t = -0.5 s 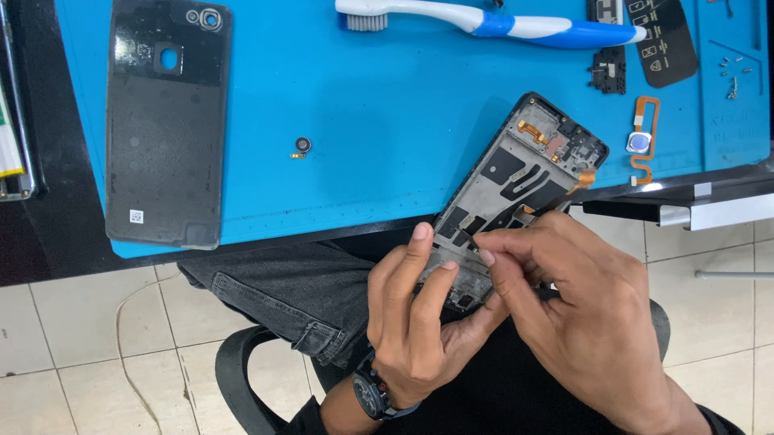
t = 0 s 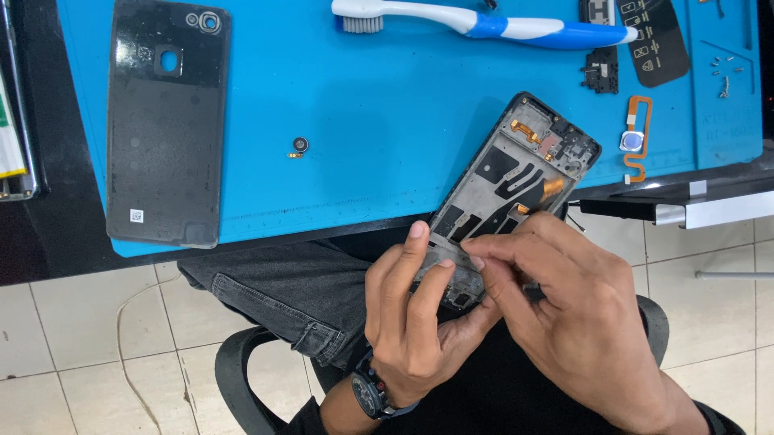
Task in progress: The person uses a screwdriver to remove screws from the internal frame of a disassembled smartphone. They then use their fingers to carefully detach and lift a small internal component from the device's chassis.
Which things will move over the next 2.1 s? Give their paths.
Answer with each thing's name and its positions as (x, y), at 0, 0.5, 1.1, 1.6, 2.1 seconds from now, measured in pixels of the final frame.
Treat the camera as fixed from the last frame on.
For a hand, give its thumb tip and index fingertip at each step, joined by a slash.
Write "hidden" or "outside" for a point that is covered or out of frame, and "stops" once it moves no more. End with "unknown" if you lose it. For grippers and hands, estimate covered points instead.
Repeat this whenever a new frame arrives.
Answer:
disassembled smartphone chassis: (507, 201) (481, 195) (473, 190) stops
left hand: (504, 284)/(446, 266) (496, 271)/(432, 249) (490, 266)/(426, 221) stops
right hand: (480, 258)/(472, 244) (541, 245)/(543, 247) (467, 204)/(473, 200) (457, 204)/(456, 197) unknown

